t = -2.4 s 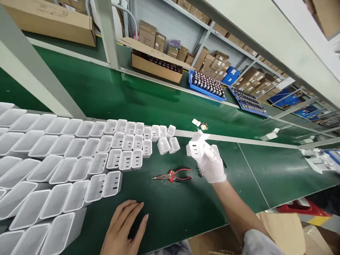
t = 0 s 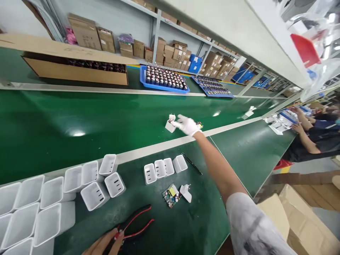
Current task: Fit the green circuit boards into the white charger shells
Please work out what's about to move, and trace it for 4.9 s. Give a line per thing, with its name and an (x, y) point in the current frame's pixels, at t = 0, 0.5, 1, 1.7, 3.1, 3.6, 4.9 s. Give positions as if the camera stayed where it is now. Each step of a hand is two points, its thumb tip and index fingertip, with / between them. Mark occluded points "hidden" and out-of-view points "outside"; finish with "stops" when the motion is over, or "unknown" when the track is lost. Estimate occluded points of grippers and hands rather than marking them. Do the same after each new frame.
white charger shell with board and plug: (171, 125) (232, 119) stops
white charger shell: (95, 196) (95, 196) (112, 241) outside outside outside outside
green circuit board with white plug: (199, 125) (202, 125) (192, 154) outside outside outside outside
right hand: (178, 123)/(179, 116) (203, 126)/(202, 127) (194, 150)/(190, 136) outside outside outside outside

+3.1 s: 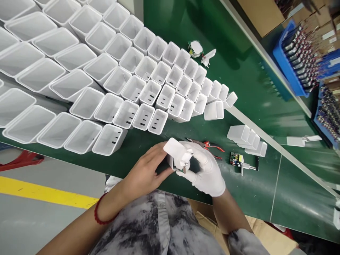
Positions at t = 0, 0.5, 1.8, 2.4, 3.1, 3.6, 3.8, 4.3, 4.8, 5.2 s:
white charger shell: (178, 163) (175, 163) (179, 162) (178, 161) (180, 163) (277, 176) (306, 152) (329, 90) (302, 132) (302, 132)
white charger shell: (214, 110) (214, 110) (214, 110) (214, 110) (214, 110) (214, 110) (214, 110) (214, 110) (220, 121) (169, 157)
green circuit board with white plug: (196, 50) (196, 50) (196, 50) (196, 50) (196, 50) (196, 50) (196, 50) (269, 91) (312, 116) (222, 169)
left hand: (173, 165)/(178, 151) (174, 166)/(177, 152) (172, 159)/(179, 152) (172, 159)/(179, 148) (175, 164)/(182, 151) (203, 178)/(216, 172) (203, 170)/(214, 166) (214, 128)/(218, 118) (223, 129)/(227, 130) (167, 169)/(176, 154)
right hand: (177, 170)/(180, 148) (179, 170)/(183, 142) (179, 156)/(177, 141) (183, 159)/(180, 142) (174, 173)/(179, 146) (269, 160)/(250, 143) (276, 140)/(268, 123) (264, 100)/(274, 91) (288, 119)/(289, 115) (214, 180)/(229, 155)

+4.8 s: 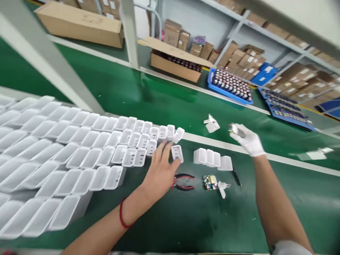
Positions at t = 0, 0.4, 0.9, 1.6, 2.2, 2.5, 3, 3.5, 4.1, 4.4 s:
white charger shell: (177, 154) (133, 210) (130, 210) (138, 212) stops
green circuit board with white plug: (233, 129) (177, 197) (151, 204) (145, 211) stops
left hand: (170, 164)/(175, 163) (127, 224)/(131, 204) (131, 224)/(126, 202) (138, 221)/(134, 199) stops
right hand: (231, 131)/(231, 128) (170, 219)/(169, 189) (136, 231)/(134, 199) (127, 236)/(136, 218) (131, 228)/(137, 214) (130, 227)/(136, 216) (132, 216)/(135, 218) (131, 217)/(136, 217) (132, 217)/(137, 217) (130, 221)/(137, 217)

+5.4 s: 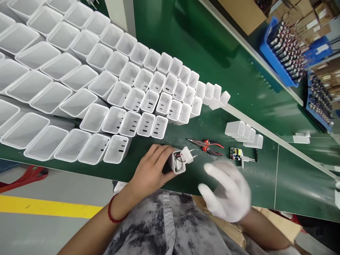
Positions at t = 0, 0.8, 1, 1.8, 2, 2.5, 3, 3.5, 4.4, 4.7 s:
white charger shell: (178, 162) (188, 171) (186, 170) (182, 166) (181, 165) (182, 167) (206, 174) (242, 169) (264, 132) (271, 120)
green circuit board with white plug: hidden hidden hidden (150, 23) (150, 23) (150, 23) (150, 23) (150, 23) (150, 23) (230, 69)
left hand: (179, 168)/(177, 151) (180, 162)/(181, 152) (179, 162)/(181, 154) (177, 161)/(180, 153) (177, 161)/(181, 154) (177, 161)/(179, 153) (177, 165)/(180, 162) (198, 171)/(192, 172) (221, 135)/(225, 128) (223, 108)/(229, 100)
right hand: (196, 181)/(200, 163) (179, 167)/(172, 154) (180, 166)/(173, 153) (180, 165)/(175, 154) (179, 165)/(174, 153) (184, 168)/(181, 147) (206, 160)/(191, 150) (231, 159)/(212, 145) (268, 72)/(266, 75) (213, 72)/(215, 74)

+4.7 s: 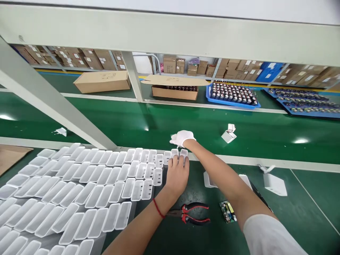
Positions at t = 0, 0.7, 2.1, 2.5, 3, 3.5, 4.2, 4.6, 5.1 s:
white charger shell: (183, 154) outside (151, 253) (151, 253) (154, 252) (155, 254) stops
green circuit board with white plug: (174, 140) (177, 253) (158, 251) (158, 251) (158, 246) (162, 245) (160, 247) (160, 245) (159, 248)
left hand: (185, 166)/(187, 157) outside outside/(151, 233) outside/(151, 233) outside/(150, 228) (149, 243)/(157, 229) stops
right hand: (171, 139)/(175, 138) outside/(177, 223) outside/(158, 254) outside outside/(163, 225) (150, 247)/(150, 233) (151, 251)/(152, 233) (152, 251)/(154, 234) outside/(156, 243)

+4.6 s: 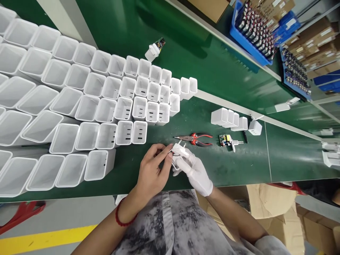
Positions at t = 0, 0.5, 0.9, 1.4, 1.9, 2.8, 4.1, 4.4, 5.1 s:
white charger shell: (177, 161) (178, 162) (175, 165) (178, 153) (233, 78) hidden (263, 102) stops
green circuit board with white plug: (178, 157) (179, 158) (172, 159) (183, 148) (240, 73) hidden hidden hidden hidden
white charger shell: (193, 86) (193, 86) (193, 86) (193, 86) (193, 86) (198, 82) (163, 173) (166, 173) (166, 163)
green circuit board with white plug: (157, 47) (157, 47) (157, 47) (157, 47) (157, 47) (252, 58) (186, 171) (183, 169) hidden
left hand: (171, 155)/(176, 145) (171, 155)/(176, 146) (162, 163)/(168, 149) (150, 171)/(158, 161) (168, 160)/(173, 151) (195, 89)/(194, 91) (166, 184)/(166, 186) (171, 179)/(165, 154) (171, 173)/(164, 149)
right hand: (177, 159)/(171, 150) (178, 171)/(181, 154) (169, 168)/(165, 157) (185, 156)/(183, 153) (233, 79)/(239, 70) (241, 63)/(230, 59) (182, 187)/(184, 140) (186, 189)/(184, 152) unknown

